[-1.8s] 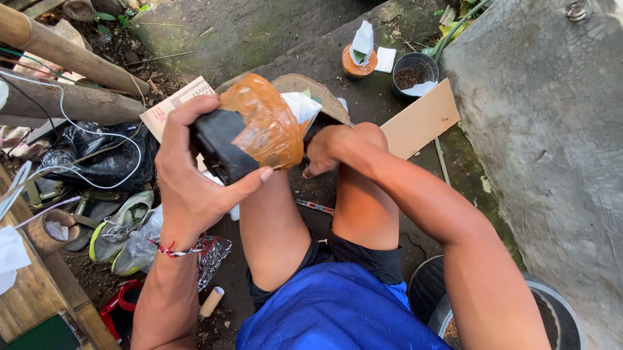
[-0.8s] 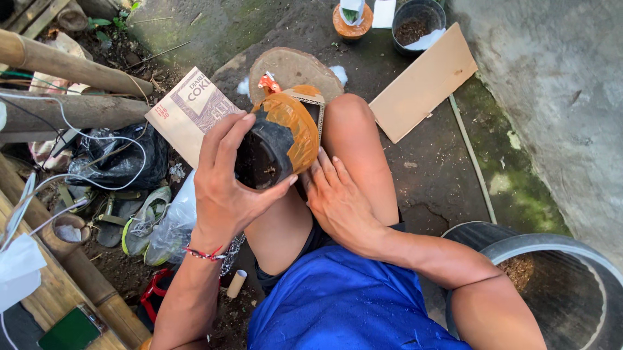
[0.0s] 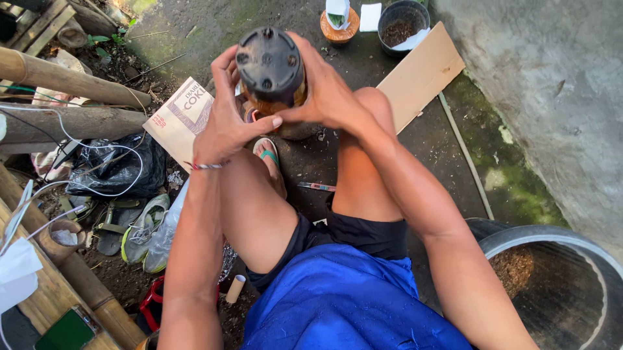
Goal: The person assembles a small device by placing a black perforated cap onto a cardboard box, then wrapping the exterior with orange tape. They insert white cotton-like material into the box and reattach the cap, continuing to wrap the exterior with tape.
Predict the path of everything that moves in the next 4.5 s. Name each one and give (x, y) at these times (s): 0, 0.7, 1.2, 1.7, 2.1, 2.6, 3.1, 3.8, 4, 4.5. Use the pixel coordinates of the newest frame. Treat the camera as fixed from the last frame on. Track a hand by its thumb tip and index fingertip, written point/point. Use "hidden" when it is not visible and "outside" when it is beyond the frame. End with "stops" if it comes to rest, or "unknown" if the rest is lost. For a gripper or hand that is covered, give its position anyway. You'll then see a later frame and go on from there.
left hand: (283, 120)/(235, 48) (272, 115)/(238, 51) (270, 120)/(232, 47) (277, 121)/(234, 50) (277, 123)/(232, 49) (253, 108)/(228, 50) (232, 99)/(213, 45) (225, 207)/(226, 205) (200, 186)/(197, 184) (271, 168)/(257, 149)
right hand: (279, 118)/(285, 30) (287, 113)/(269, 48) (295, 114)/(271, 52) (297, 110)/(274, 47) (300, 110)/(279, 53) (306, 118)/(278, 58) (322, 88)/(304, 52) (407, 44)/(408, 36) (390, 42)/(390, 35) (307, 150)/(316, 87)

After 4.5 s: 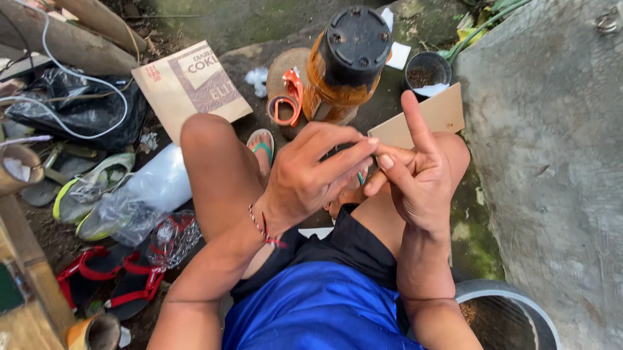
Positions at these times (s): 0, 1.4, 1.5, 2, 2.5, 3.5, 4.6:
orange tape dispenser with brown tape: (288, 100) (288, 99) (287, 99) (252, 96) (254, 153) (61, 35) (264, 113)
left hand: (359, 164)/(367, 140) (295, 127)/(284, 115) (302, 128)/(288, 111) (251, 92)/(247, 108) (241, 211)/(234, 181) (29, 27)/(59, 17) (266, 93)/(277, 95)
right hand: (386, 156)/(412, 98) (432, 107)/(435, 109) (428, 112)/(431, 111) (434, 120)/(434, 111) (349, 139)/(324, 107) unknown

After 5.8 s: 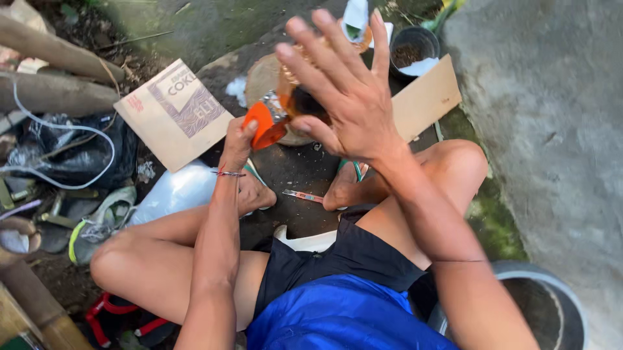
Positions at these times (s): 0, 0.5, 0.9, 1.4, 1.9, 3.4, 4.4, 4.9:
black plastic plant pot wrapped in tape: (310, 87) (288, 77) (272, 76) (272, 76) (284, 68) (291, 46) (297, 50) (297, 50)
tall narrow taped cardboard box: (292, 102) (250, 117) (276, 109) (276, 109) (280, 108) (300, 98) stops
orange tape dispenser with brown tape: (266, 122) (263, 138) (265, 134) (269, 135) (193, 96) (202, 117) (162, 92) (86, 105)
left hand: (255, 122)/(262, 131) (260, 140)/(254, 147) (263, 134)/(253, 146) (273, 138)/(254, 147) (205, 109)/(208, 110) (195, 148)/(204, 130) (122, 149)/(120, 131) (38, 123)/(64, 119)
right hand: (309, 116)/(310, 55) (275, 92)/(256, 54) (289, 141)/(272, 90) (300, 138)/(280, 113) (262, 89)/(262, 19) (279, 23)/outside outside outside

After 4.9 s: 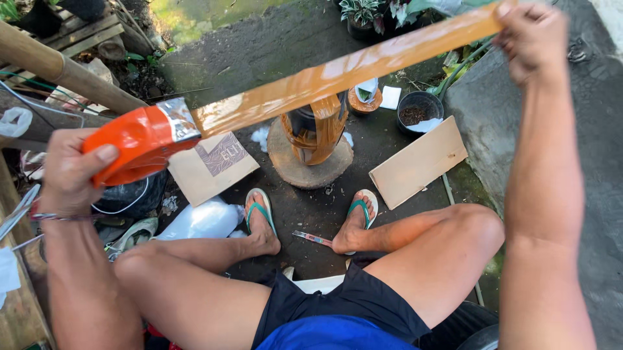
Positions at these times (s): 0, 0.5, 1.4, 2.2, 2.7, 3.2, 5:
black plastic plant pot wrapped in tape: (315, 112) (315, 112) (315, 112) (315, 95) (321, 102) stops
tall narrow taped cardboard box: (313, 146) (313, 146) (313, 146) (287, 135) (294, 140) (294, 140) (305, 141)
orange tape dispenser with brown tape: (144, 142) (272, 153) (274, 157) (281, 167) (277, 169) (275, 165) (327, 43)
left hand: (108, 153)/(124, 151) (255, 147)/(272, 143) (259, 151)/(275, 142) (278, 168)/(277, 177) (275, 169)/(272, 175) (274, 164)/(264, 174) (313, 33)/(314, 30)
right hand: (502, 15)/(510, 24) (335, 130)/(332, 130) (358, 133)/(331, 119) (288, 116)/(291, 80) (306, 178)/(286, 140) (285, 189)/(288, 165) (373, 110)/(349, 81)

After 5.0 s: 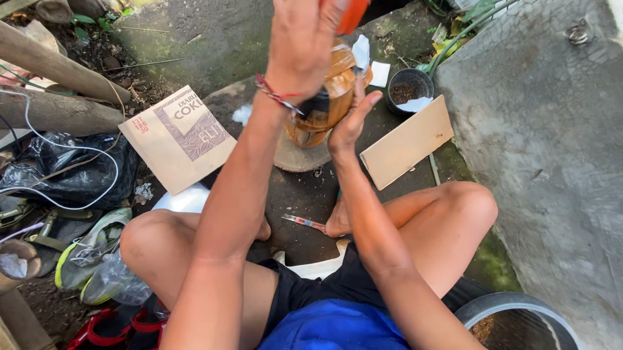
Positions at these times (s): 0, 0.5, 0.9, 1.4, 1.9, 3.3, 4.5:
black plastic plant pot wrapped in tape: (326, 83) (319, 77) (278, 112) (252, 125) (242, 121) (363, 149) (364, 149)
tall narrow taped cardboard box: (310, 128) (318, 120) (327, 136) (319, 134) (303, 131) (288, 137) (279, 137)
orange tape dispenser with brown tape: (349, 14) (345, 13) (360, 40) (316, 41) (301, 41) (257, 186) (283, 192)
left hand: (335, 0)/outside outside/(329, 5) (356, 43)/(343, 25) (312, 57)/(296, 59) (295, 42)/(285, 44) (258, 206)/(261, 197) (279, 207)/(277, 193)
right hand: (383, 92)/(354, 58) (347, 114)/(327, 104) (334, 151)/(333, 132) (335, 136)/(304, 115) (320, 124)/(299, 107) (306, 168)/(311, 113) (302, 118)/(307, 122)

